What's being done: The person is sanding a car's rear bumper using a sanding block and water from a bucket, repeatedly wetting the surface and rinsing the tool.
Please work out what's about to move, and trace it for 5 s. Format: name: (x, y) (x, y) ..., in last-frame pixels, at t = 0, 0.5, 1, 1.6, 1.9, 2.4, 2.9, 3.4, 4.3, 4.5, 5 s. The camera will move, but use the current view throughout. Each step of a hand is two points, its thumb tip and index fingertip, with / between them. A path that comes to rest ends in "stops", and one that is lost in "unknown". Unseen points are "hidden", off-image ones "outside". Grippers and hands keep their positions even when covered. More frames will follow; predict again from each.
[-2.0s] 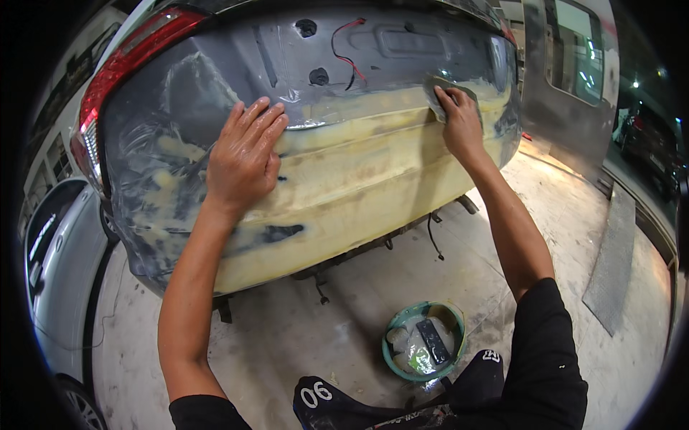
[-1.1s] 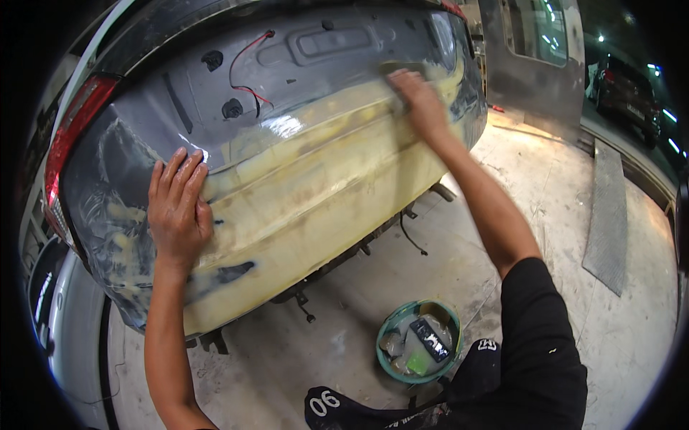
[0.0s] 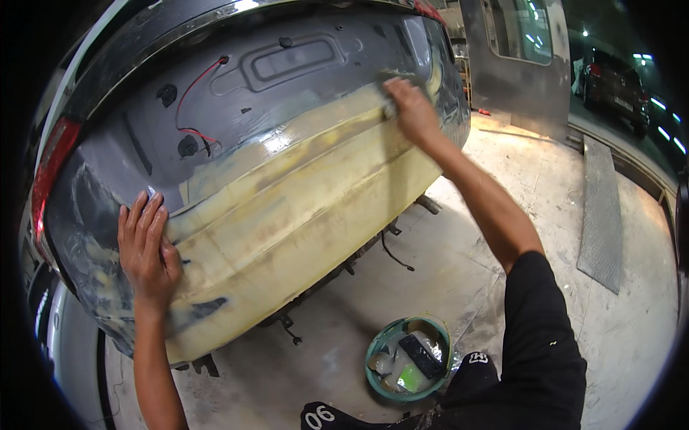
dark grey sandpaper pad: (396, 91) (235, 173) (332, 126) (223, 177) (318, 122) (288, 144) (232, 165) (240, 172) (293, 143) (225, 185) (411, 336)
left hand: (154, 241)/(162, 207) (161, 236)/(169, 204) (157, 235)/(162, 203) (172, 232)/(173, 205) (170, 236)/(173, 209) (161, 241)/(168, 212) (163, 239)/(167, 210) (158, 236)/(149, 203) (164, 231)/(162, 200) (160, 237)/(156, 207) (153, 238)/(155, 207)
right hand: (398, 107)/(384, 86) (228, 210)/(213, 178) (325, 137)/(311, 113) (221, 196)/(198, 178) (309, 138)/(298, 117) (283, 156)/(269, 142) (234, 186)/(212, 169) (236, 187)/(215, 165) (289, 160)/(264, 138) (226, 209)/(195, 188) (412, 339)/(405, 328)

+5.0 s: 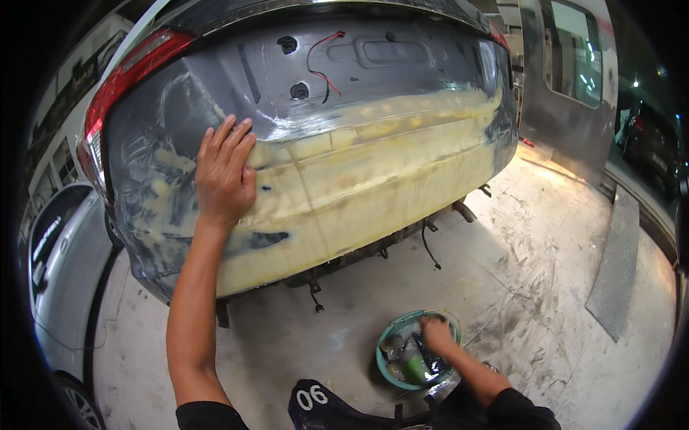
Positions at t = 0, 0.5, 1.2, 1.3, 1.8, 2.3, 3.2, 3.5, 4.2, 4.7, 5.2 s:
dark grey sandpaper pad: (424, 329) (443, 341) (451, 110) (459, 101) (443, 105) (465, 105) (475, 102) (481, 100) (449, 95) (432, 109) (427, 112)
left hand: (236, 163)/(251, 135) (257, 158)/(273, 130) (234, 164)/(250, 136) (239, 164)/(255, 136) (220, 166)/(236, 138) (226, 168)/(241, 140) stops
right hand: (425, 331)/(420, 320) (444, 346)/(444, 342) (441, 116)/(442, 93) (450, 114)/(451, 96) (447, 116)/(446, 96) (472, 119)/(466, 97) (477, 111)/(477, 89) (485, 113)/(479, 89) (459, 104)/(454, 83) (433, 114)/(431, 95) (418, 119)/(422, 101)

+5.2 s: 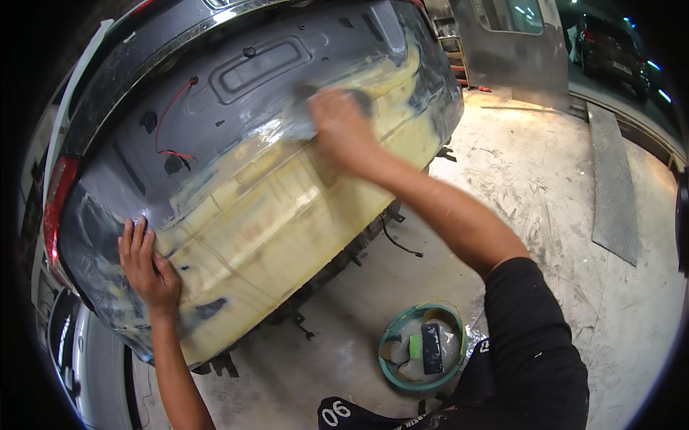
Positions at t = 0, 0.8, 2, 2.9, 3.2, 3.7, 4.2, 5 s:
dark grey sandpaper pad: (328, 110) (247, 166) (260, 148) (350, 90) (344, 98) (377, 74) (362, 271) (422, 303)
right hand: (321, 122)/(318, 99) (244, 186)/(232, 167) (260, 166)/(256, 152) (362, 92)/(348, 76) (337, 112)/(328, 94) (381, 84)/(375, 73) (392, 284)/(367, 264) (424, 299)/(426, 288)

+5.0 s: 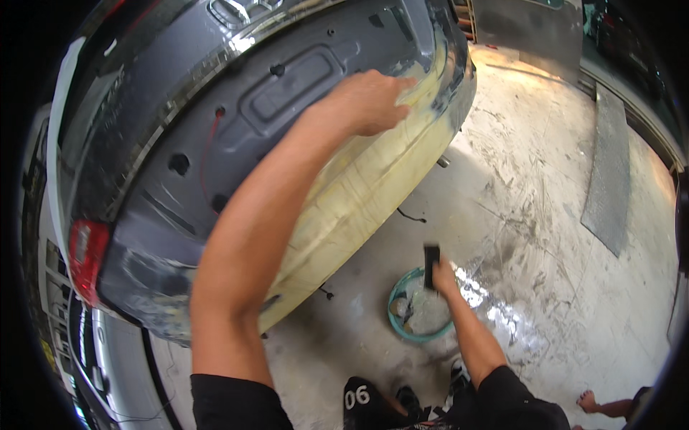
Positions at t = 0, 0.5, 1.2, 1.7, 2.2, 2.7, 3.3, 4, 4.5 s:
dark grey sandpaper pad: (432, 266) (402, 130) (441, 91) (436, 102) (423, 112) (443, 93) (447, 95) (424, 110) (436, 97)
left hand: (402, 111)/(404, 85) (207, 56)/(234, 2) (203, 64)/(232, 10) stops
right hand: (434, 263)/(436, 252) (391, 135)/(392, 106) (432, 103)/(426, 73) (427, 117)/(416, 87) (415, 124)/(406, 95) (432, 106)/(427, 78) (440, 105)/(432, 78) (413, 120)/(407, 90) (427, 106)/(424, 78)

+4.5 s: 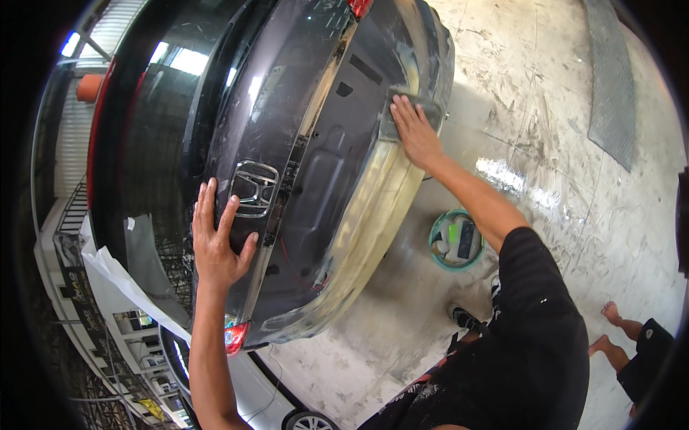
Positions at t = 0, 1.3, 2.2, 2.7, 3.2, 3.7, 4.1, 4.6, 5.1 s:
dark grey sandpaper pad: (410, 118) (397, 154) (403, 154) (408, 208) (464, 250) (415, 161) (382, 138) (393, 120) (386, 143)
left hand: (249, 233)/(235, 195) (248, 233)/(233, 195) (247, 233)/(231, 196) (247, 240)/(225, 201) (178, 247)/(151, 217) (237, 232)/(212, 193) (243, 231)/(229, 189) (250, 229)/(234, 186) (251, 233)/(236, 191)
right hand: (405, 129)/(394, 104) (391, 157)/(380, 133) (397, 160)/(380, 139) (420, 216)/(395, 201) (457, 256)/(457, 245) (421, 183)/(418, 153) (379, 150)/(378, 116) (387, 131)/(388, 101) (383, 151)/(377, 122)

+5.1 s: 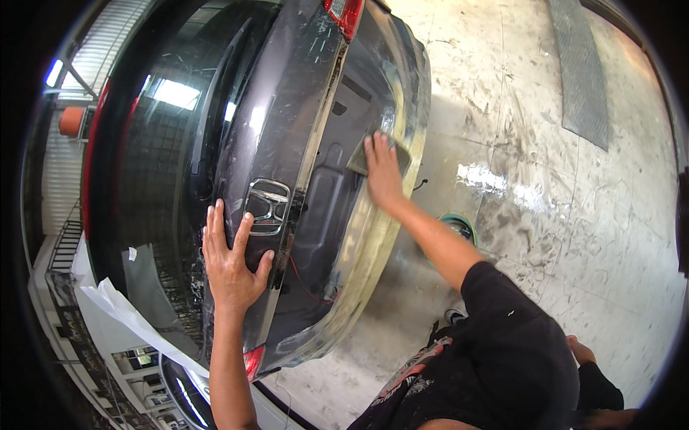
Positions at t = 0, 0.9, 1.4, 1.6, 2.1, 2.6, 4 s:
dark grey sandpaper pad: (378, 157) (373, 159) (392, 154) (399, 136) (396, 125) (390, 151) (400, 127)
right hand: (376, 165)/(368, 138) (373, 172)/(364, 142) (387, 165)/(375, 142) (393, 148)/(382, 125) (393, 135)/(381, 112) (388, 158)/(377, 135) (397, 141)/(383, 119)

